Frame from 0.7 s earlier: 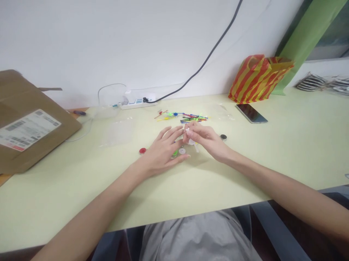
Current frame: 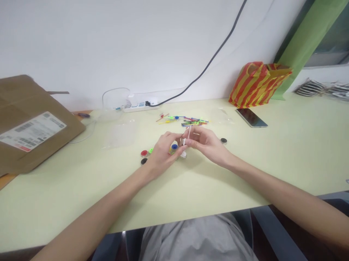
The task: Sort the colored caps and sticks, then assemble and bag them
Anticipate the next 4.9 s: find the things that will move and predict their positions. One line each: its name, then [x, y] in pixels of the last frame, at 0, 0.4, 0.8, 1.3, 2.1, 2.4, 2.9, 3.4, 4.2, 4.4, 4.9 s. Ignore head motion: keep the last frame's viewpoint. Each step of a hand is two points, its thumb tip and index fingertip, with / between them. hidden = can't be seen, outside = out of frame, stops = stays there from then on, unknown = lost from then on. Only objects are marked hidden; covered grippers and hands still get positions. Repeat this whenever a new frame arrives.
white round cap: [184, 142] [184, 145] [186, 153] [188, 159] [184, 151] [173, 136] [162, 131] [177, 145] [181, 148] [180, 146] [173, 135]
white plastic stick: [189, 134] [186, 139] [189, 153] [190, 159] [193, 146] [189, 124] hidden hidden hidden hidden hidden
left hand: [186, 146]/[186, 142] [186, 147]/[183, 143] [191, 159]/[186, 154] [191, 166]/[185, 162] [192, 157]/[188, 155] [179, 137]/[176, 137] [170, 131]/[167, 132] [186, 152]/[176, 141] [188, 157]/[183, 146] [185, 153]/[182, 144] [175, 140]/[174, 134]
right hand: [184, 140]/[187, 142] [183, 143]/[184, 145] [185, 151]/[187, 153] [188, 159]/[188, 159] [191, 148]/[193, 149] [189, 128]/[190, 129] [189, 122]/[187, 125] [176, 141]/[177, 140] [181, 150]/[182, 147] [180, 149]/[182, 146] [183, 140]/[179, 135]

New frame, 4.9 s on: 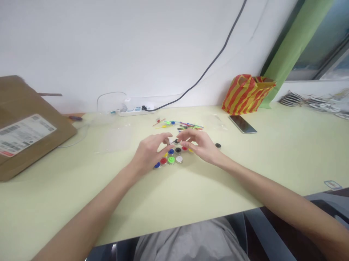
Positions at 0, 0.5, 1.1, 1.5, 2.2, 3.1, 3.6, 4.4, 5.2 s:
white round cap: [171, 140] [147, 138] [150, 139] [152, 141] [152, 141] [152, 141] [152, 141] [151, 140] [162, 138]
black round cap: [177, 141] [177, 141] [167, 133] [176, 148] [172, 140] [190, 159] stops
black plastic stick: [174, 142] [174, 142] [167, 132] [180, 148] hidden hidden hidden hidden hidden
left hand: [173, 145]/[172, 140] [151, 139]/[151, 138] [162, 136]/[163, 127] [181, 153]/[177, 152] [178, 147]/[173, 142] [144, 123]/[152, 131] [148, 128]/[156, 136] [153, 140]/[152, 142] [163, 141]/[165, 135]
right hand: [180, 145]/[176, 140] [177, 136]/[174, 139] [166, 133]/[168, 132] [176, 149]/[181, 148] [180, 145]/[176, 143] [195, 157]/[194, 161] [191, 155]/[188, 157] [195, 146]/[186, 150] [181, 147]/[172, 140]

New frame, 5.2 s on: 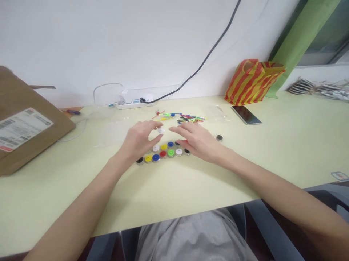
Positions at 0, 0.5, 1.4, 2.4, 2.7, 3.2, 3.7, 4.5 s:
white round cap: [161, 130] [187, 135] [195, 148] stops
green round cap: [167, 115] [167, 115] [167, 115] [167, 115] [167, 115] [167, 117] [164, 112] [179, 139]
green plastic stick: hidden hidden hidden [164, 117] [164, 117] [164, 118] [160, 112] [181, 138]
left hand: [161, 133]/[163, 128] [176, 142]/[181, 126] [171, 140]/[180, 129] [152, 132]/[159, 130] [153, 133]/[161, 132] [153, 133]/[161, 130] [158, 128]/[159, 122] [178, 146]/[178, 143]
right hand: [180, 139]/[171, 133] [187, 137]/[183, 139] [199, 149]/[200, 150] [173, 113]/[172, 113] [173, 115]/[173, 115] [171, 115]/[169, 116] [172, 112]/[167, 112] [184, 137]/[184, 143]

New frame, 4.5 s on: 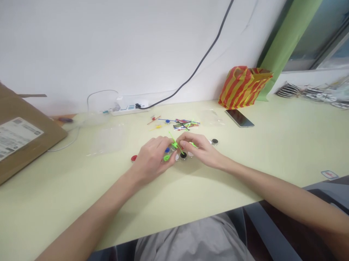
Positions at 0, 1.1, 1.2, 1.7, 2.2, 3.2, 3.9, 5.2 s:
green round cap: [174, 145] [175, 148] [175, 149] [176, 155] [172, 145] [191, 147] [200, 153] [199, 152]
green plastic stick: [177, 144] [175, 145] [175, 145] [178, 142] [184, 129] stops
left hand: [175, 152]/[174, 149] [178, 153]/[174, 154] [176, 153]/[173, 156] [177, 158]/[177, 158] [174, 150]/[177, 141] [175, 150]/[175, 131] [170, 146]/[175, 130] [169, 147]/[176, 131]
right hand: [180, 143]/[179, 149] [178, 148]/[179, 149] [179, 149]/[180, 149] [183, 147]/[185, 148] [188, 132]/[182, 130] [194, 147]/[194, 150] [204, 150]/[199, 155] [202, 141]/[196, 145]

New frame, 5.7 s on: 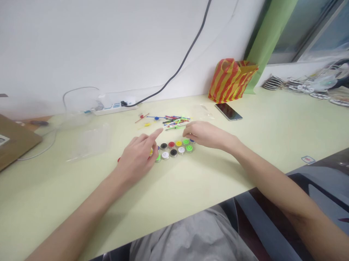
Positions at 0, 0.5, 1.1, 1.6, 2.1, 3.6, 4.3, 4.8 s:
blue round cap: [157, 118] [157, 118] [153, 117] [153, 127] [165, 149] [161, 149] [198, 139] [198, 148]
blue plastic stick: [154, 117] [154, 117] [150, 119] [154, 122] [166, 144] [177, 130] stops
left hand: [157, 146]/[163, 130] [146, 142]/[153, 128] [128, 136]/[132, 122] [152, 140]/[151, 130] [169, 153]/[164, 154] [168, 158]/[156, 155] [159, 149]/[163, 144] [154, 148]/[161, 146]
right hand: [189, 135]/[185, 141] [185, 131]/[180, 134] [155, 120]/[154, 120] [147, 125]/[153, 125] [161, 154]/[170, 148] [164, 148]/[165, 153] [198, 139]/[202, 141] [201, 147]/[206, 147]

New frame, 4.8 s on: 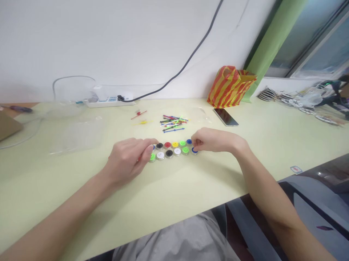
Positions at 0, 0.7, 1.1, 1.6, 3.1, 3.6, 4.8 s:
yellow cap with stick: [143, 123] [143, 123] [143, 123] [143, 123] [163, 146] [163, 147] [166, 160]
left hand: [150, 147]/[157, 146] [151, 147]/[154, 152] [150, 147]/[153, 152] [147, 148]/[144, 158] [157, 150]/[156, 150] [161, 152]/[160, 152] [167, 164]/[163, 164]
right hand: [198, 150]/[203, 150] [198, 148]/[199, 149] [190, 132]/[191, 137] [147, 125]/[139, 119] [161, 154]/[163, 147] [163, 148]/[167, 148] [167, 161]/[171, 156]

